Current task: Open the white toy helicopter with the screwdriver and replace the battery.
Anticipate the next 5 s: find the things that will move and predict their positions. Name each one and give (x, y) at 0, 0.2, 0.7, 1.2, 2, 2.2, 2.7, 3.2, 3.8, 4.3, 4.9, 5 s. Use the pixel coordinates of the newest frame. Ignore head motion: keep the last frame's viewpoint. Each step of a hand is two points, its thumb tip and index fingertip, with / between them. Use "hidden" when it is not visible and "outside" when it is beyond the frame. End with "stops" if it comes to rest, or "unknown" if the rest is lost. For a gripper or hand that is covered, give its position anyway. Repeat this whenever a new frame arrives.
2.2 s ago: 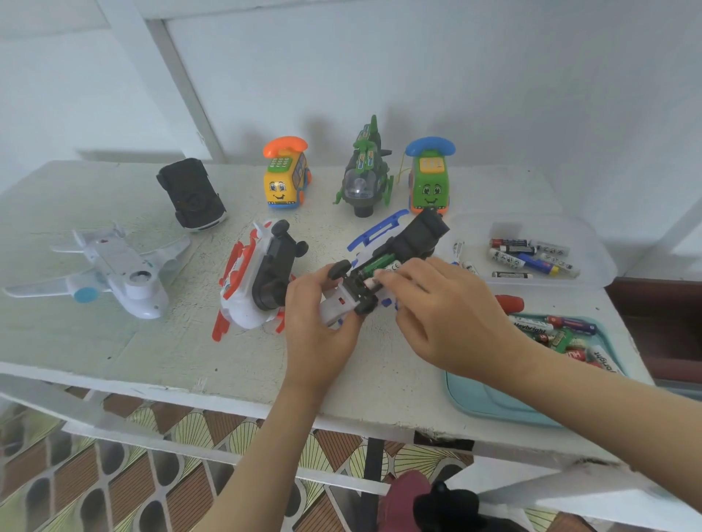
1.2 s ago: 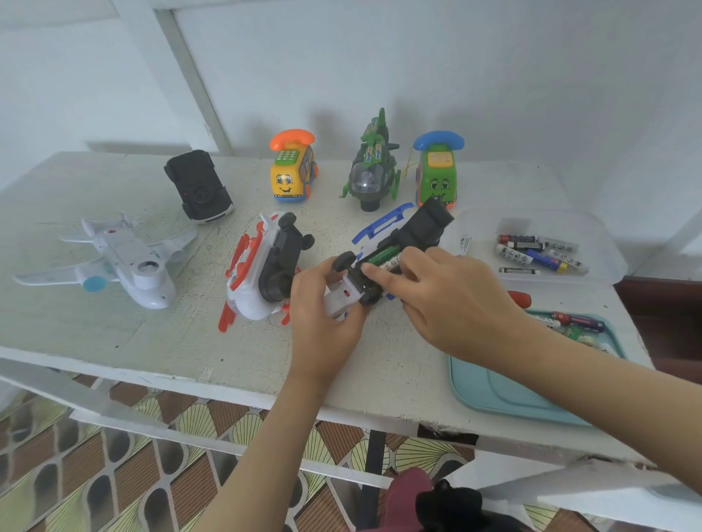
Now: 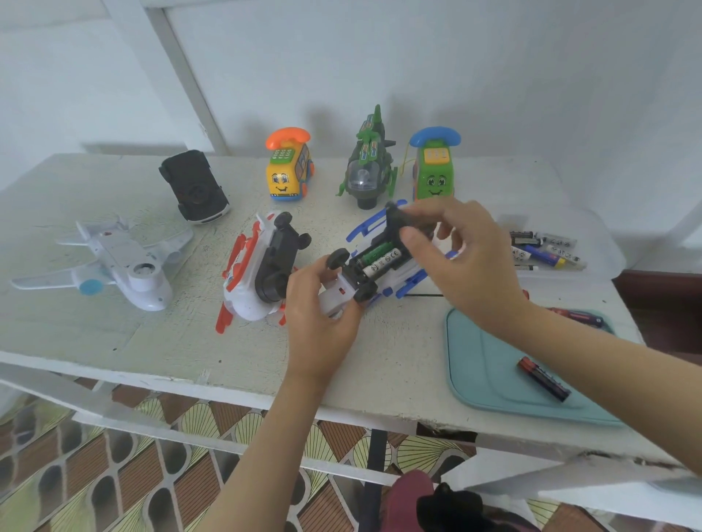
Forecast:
red-handled screwdriver: (514, 295) (514, 295) (514, 295) (514, 295) (514, 295) (481, 298) (475, 274) (431, 197) (399, 197) (391, 198) (387, 200) (384, 203)
right hand: (408, 223)/(401, 210) (383, 265)/(375, 256) (407, 264)/(389, 250) (497, 314)/(499, 309) (496, 278)/(522, 274) (486, 284)/(509, 266) (470, 277)/(485, 263) (423, 189)/(434, 143) (404, 193)/(411, 155) (395, 197)/(401, 158) (389, 201)/(395, 161) (386, 204)/(391, 165)

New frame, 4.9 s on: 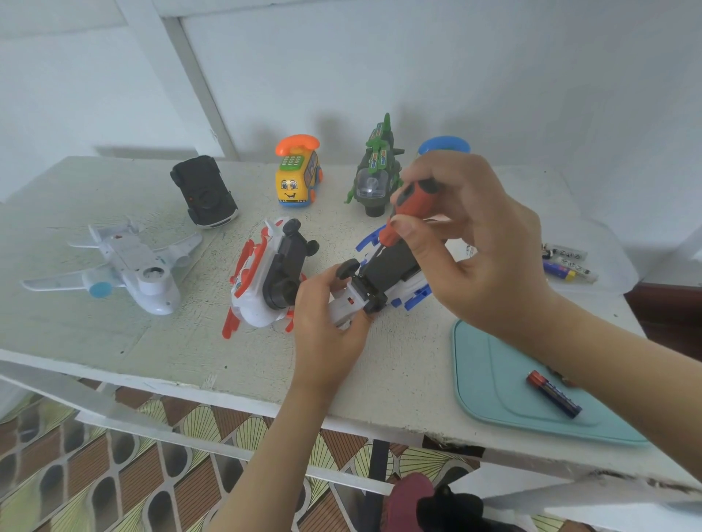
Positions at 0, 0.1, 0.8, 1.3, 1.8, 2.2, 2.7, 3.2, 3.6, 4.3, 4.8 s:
red-handled screwdriver: (403, 216) (400, 218) (381, 216) (393, 212) (399, 209) (403, 203) (401, 202) (391, 218) (369, 212) (377, 213) (380, 220)
right hand: (401, 213)/(408, 175) (398, 216)/(405, 179) (376, 177)/(360, 126) (399, 158)/(382, 106) (411, 162)/(397, 97) (425, 155)/(404, 100) (414, 162)/(400, 105) (380, 182)/(373, 134) (340, 201)/(325, 161) (376, 173)/(345, 110) (382, 187)/(369, 100)

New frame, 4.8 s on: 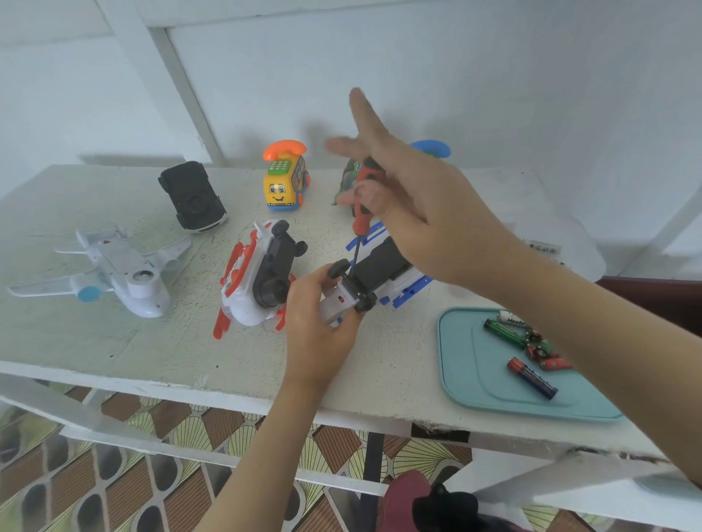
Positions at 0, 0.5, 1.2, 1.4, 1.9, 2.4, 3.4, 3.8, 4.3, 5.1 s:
white and blue toy helicopter: (381, 267) (382, 264) (376, 262) (376, 261) (377, 263) (372, 246) (312, 205) (226, 148) (224, 113) (232, 169)
red-handled screwdriver: (363, 215) (395, 210) (486, 238) (463, 302) (453, 320) stops
black toy car: (193, 197) (193, 197) (193, 197) (193, 197) (193, 197) (193, 197) (193, 197) (193, 197) (175, 188) (94, 134)
left hand: (363, 295)/(338, 261) (362, 294)/(337, 263) (359, 291)/(333, 259) (359, 290)/(332, 258) (356, 292)/(337, 269) (353, 261)/(337, 249) (238, 179)/(267, 169) (109, 72)/(152, 106) (173, 130)/(149, 131) (101, 104)/(77, 117)
right hand: (363, 182)/(349, 102) (397, 191)/(406, 109) (486, 249)/(483, 233) (462, 302)/(454, 296) (439, 325)/(434, 316) (458, 275)/(415, 222) (356, 240)/(343, 156) (232, 172)/(246, 113) (195, 84)/(214, 117) (197, 145)/(236, 169)

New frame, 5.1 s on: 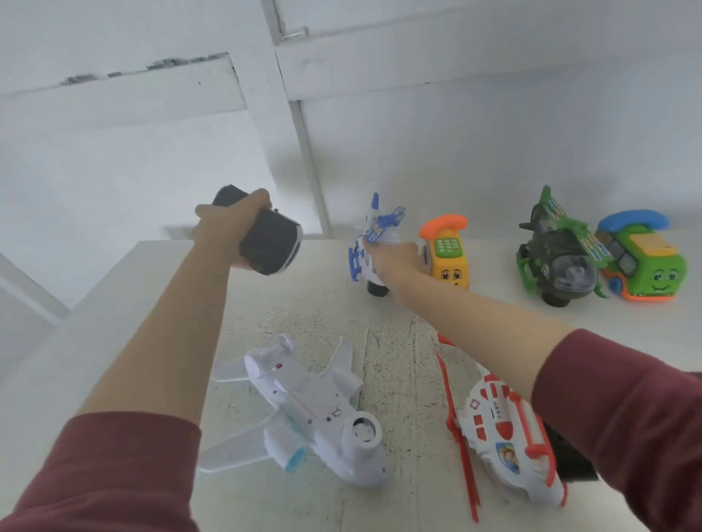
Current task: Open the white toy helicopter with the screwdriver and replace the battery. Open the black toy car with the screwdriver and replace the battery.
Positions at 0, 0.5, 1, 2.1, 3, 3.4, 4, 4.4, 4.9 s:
white and blue toy helicopter: (376, 248) (357, 252) (352, 252) stops
black toy car: (260, 230) (240, 216) (257, 220) (595, 231) outside outside outside outside outside
left hand: (275, 197)/(225, 207) (246, 184)/(232, 194) (261, 186)/(248, 199) (538, 269)/(528, 267) outside outside outside/(675, 386) outside/(696, 391) outside
right hand: (359, 230)/(388, 250) (345, 258)/(380, 257) (329, 261)/(371, 259) (657, 179)/(637, 188) outside/(685, 404) outside outside outside outside

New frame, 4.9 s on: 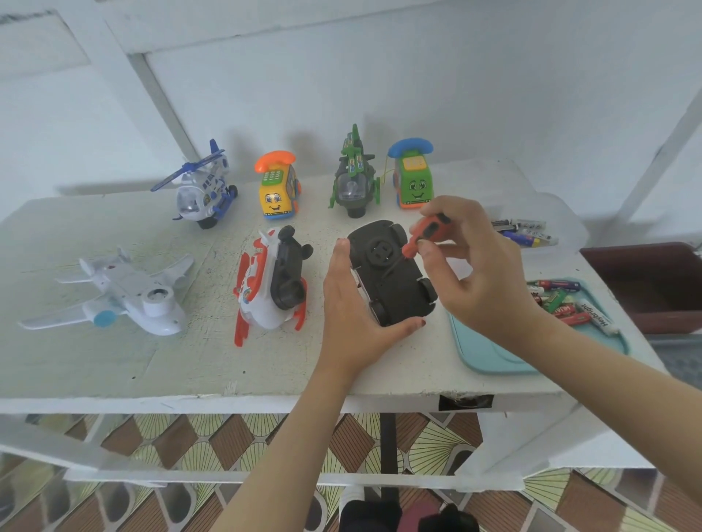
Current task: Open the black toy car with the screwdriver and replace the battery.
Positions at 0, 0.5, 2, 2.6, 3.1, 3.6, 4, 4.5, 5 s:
red-handled screwdriver: (419, 239) (417, 243) (407, 231) (406, 228) (401, 231) (413, 237) (411, 232) stops
right hand: (424, 237)/(422, 207) (422, 247)/(419, 218) (412, 205)/(405, 189) (419, 201)/(398, 194) (405, 207)/(383, 189) (411, 243)/(400, 206) (412, 211)/(405, 197) (418, 205)/(404, 195) (424, 204)/(400, 196)

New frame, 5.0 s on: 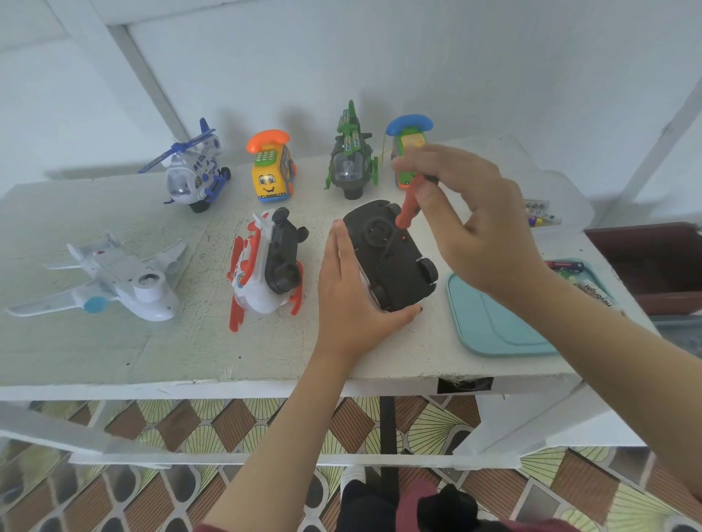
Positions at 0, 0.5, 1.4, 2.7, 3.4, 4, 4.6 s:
red-handled screwdriver: (410, 205) (401, 208) (407, 212) (409, 215) (421, 207) (424, 209) (447, 204)
right hand: (423, 179)/(398, 171) (394, 187)/(384, 170) (417, 182)/(392, 176) (404, 197)/(396, 174) (424, 195)/(411, 156) (429, 191)/(422, 145) (469, 180)/(469, 166)

